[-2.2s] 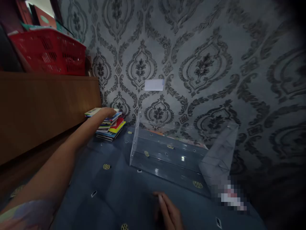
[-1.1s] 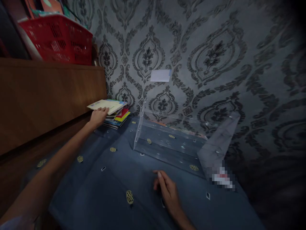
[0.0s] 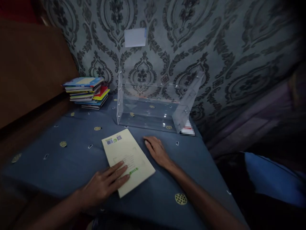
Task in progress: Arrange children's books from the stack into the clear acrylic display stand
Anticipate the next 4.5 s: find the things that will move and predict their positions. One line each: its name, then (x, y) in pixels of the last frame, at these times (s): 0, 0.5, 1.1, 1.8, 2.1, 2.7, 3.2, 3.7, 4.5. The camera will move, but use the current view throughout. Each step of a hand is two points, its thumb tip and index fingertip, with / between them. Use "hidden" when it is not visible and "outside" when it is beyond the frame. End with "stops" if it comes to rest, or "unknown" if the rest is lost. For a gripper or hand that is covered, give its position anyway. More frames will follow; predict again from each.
cream and green paperback book: (127, 159) (144, 170) (143, 170) (154, 162) (157, 162) stops
left hand: (114, 182)/(129, 176) (122, 187)/(140, 180) (110, 167)/(113, 150) (140, 151)/(141, 140) (130, 141)/(131, 132) (137, 146)/(140, 136) (138, 145)/(139, 136) (138, 145)/(141, 137) (167, 165)/(170, 161)
right hand: (146, 142)/(142, 139) (177, 147)/(175, 140) (164, 153)/(159, 146) (165, 152)/(161, 146) (152, 146)/(146, 139) (144, 143)/(138, 136) (164, 144)/(157, 136) (166, 144)/(159, 136) (171, 138)/(166, 132)

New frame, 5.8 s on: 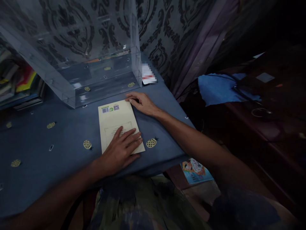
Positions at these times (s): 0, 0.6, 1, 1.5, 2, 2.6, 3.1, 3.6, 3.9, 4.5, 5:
cream and green paperback book: (120, 128) (120, 128) (120, 122) (107, 124) (108, 126) (105, 126) (101, 124) stops
left hand: (138, 153)/(143, 141) (141, 141)/(143, 131) (140, 141)/(145, 133) (130, 138)/(125, 143) (127, 112)/(123, 111) (125, 115)/(122, 114) (122, 119)/(121, 118) stops
right hand: (130, 100)/(124, 98) (130, 101)/(124, 98) (130, 102)/(124, 99) (129, 102)/(123, 102) (130, 98)/(124, 98) (131, 98)/(125, 98) (129, 103)/(125, 104) (130, 104)/(123, 103) (130, 106)/(124, 107) (130, 110)/(123, 107) (134, 111)/(127, 109)

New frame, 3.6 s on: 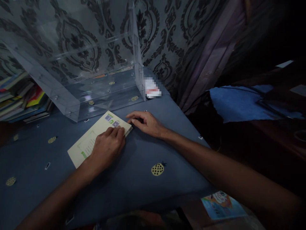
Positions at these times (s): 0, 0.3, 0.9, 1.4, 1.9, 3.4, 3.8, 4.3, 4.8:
right hand: (132, 121)/(124, 119) (132, 123)/(125, 124) (132, 127)/(125, 124) (136, 128)/(129, 126) (135, 128)/(130, 129) (135, 128)/(128, 127) (136, 128)/(127, 125) (135, 128)/(128, 127) (135, 130)/(130, 131)

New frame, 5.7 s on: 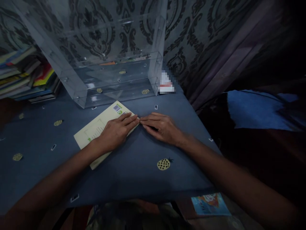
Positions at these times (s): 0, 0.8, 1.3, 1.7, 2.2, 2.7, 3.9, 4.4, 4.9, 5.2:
left hand: (127, 127)/(139, 120) (127, 130)/(139, 125) (114, 140)/(125, 133) (123, 145)/(130, 133) (120, 128)/(121, 117) (109, 131)/(117, 128) (113, 158)/(117, 150) (113, 158)/(117, 152) stops
right hand: (143, 125)/(137, 125) (140, 128)/(137, 131) (133, 133)/(128, 122) (131, 128)/(123, 120) (119, 115)/(114, 110) (118, 115)/(113, 109) (122, 148)/(112, 146) (123, 149)/(114, 149) (123, 149)/(114, 150) (123, 150)/(113, 152)

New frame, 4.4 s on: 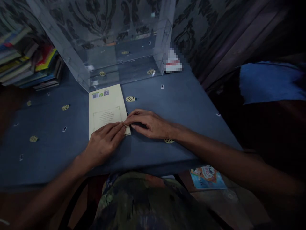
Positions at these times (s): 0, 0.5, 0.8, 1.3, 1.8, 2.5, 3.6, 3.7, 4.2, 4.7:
left hand: (123, 134)/(126, 129) (121, 134)/(127, 128) (121, 135)/(128, 129) (120, 142)/(132, 134) (124, 141)/(129, 136) (113, 146)/(118, 141) (88, 115)/(92, 108) (90, 109)/(91, 101) (91, 103)/(93, 96) (91, 103)/(94, 96)
right hand: (133, 125)/(123, 126) (133, 125)/(124, 127) (133, 126)/(124, 128) (133, 130)/(126, 133) (133, 134)/(126, 137) (131, 136)/(124, 138) (117, 122)/(112, 122) (105, 116)/(99, 110) (95, 106)/(93, 97) (112, 106)/(110, 94)

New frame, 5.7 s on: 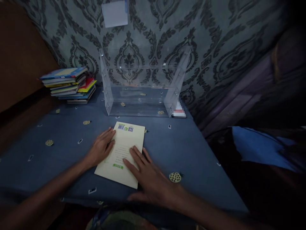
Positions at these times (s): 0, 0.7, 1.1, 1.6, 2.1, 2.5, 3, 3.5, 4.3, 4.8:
cream and green paperback book: (123, 152) (128, 181) (129, 132) (139, 140) (140, 144) (139, 145) (139, 145) (139, 145) (122, 145) (121, 141)
left hand: (113, 141)/(117, 131) (115, 159)/(122, 148) (112, 137)/(117, 130) (128, 135)/(123, 128) (125, 137)/(126, 132) (127, 129)/(129, 126) (126, 128)/(129, 126) (127, 129)/(129, 126) (132, 123)/(134, 123) (144, 146)/(142, 135)
right hand: (128, 203)/(123, 159) (138, 219)/(129, 209) (161, 140)/(149, 136) (153, 113)/(151, 120) (148, 124)/(149, 121) (144, 127)/(141, 120) (129, 130)/(122, 119) (140, 129)/(136, 121) (151, 135)/(145, 131) (154, 134)/(147, 130)

